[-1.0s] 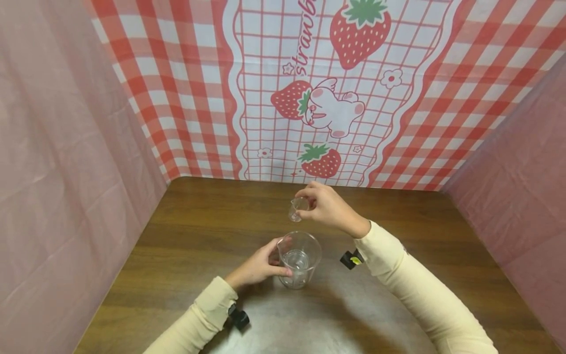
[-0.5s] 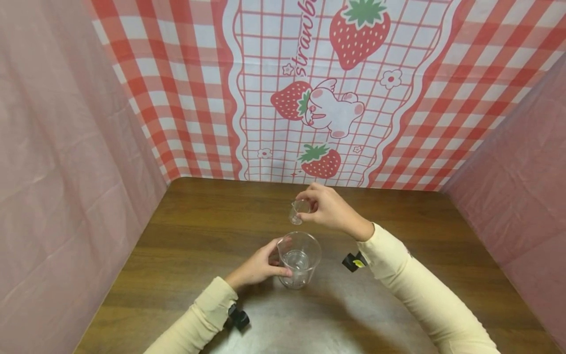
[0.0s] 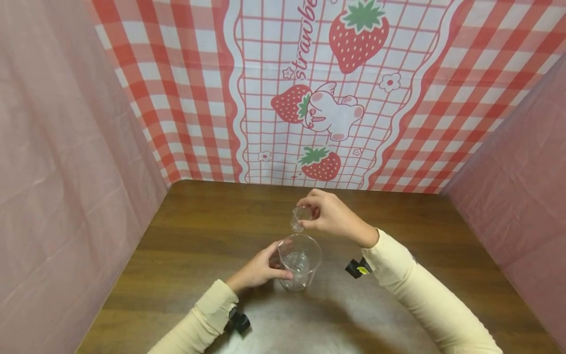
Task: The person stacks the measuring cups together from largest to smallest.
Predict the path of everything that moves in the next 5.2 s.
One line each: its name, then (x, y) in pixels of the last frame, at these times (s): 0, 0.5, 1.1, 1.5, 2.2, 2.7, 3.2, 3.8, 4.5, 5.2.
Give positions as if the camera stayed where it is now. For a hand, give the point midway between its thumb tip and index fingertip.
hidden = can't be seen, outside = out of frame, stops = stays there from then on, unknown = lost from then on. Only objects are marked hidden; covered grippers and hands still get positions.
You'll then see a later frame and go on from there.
small clear measuring cup: (301, 219) (300, 229) (301, 241) (298, 247) (296, 255) (296, 257) (295, 260) stops
right hand: (304, 216) (302, 225) (300, 241) (299, 247) (300, 255) (299, 256) (297, 258) (296, 259) (297, 260) (293, 257)

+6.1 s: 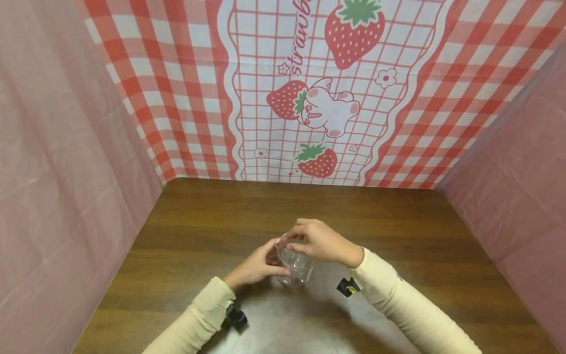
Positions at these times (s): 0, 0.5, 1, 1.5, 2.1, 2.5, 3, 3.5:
small clear measuring cup: (294, 261) (294, 261) (294, 261) (294, 261) (295, 259) (294, 254) (297, 243) hidden
large clear measuring cup: (294, 260) (295, 259) (296, 259) (295, 258) (296, 258) (296, 253) (298, 242) hidden
left hand: (294, 253) (295, 253) (295, 253) (294, 255) (294, 254) (294, 248) (297, 238) unknown
right hand: (292, 243) (300, 235) (306, 239) (309, 251) (306, 256) (305, 249) (308, 240) unknown

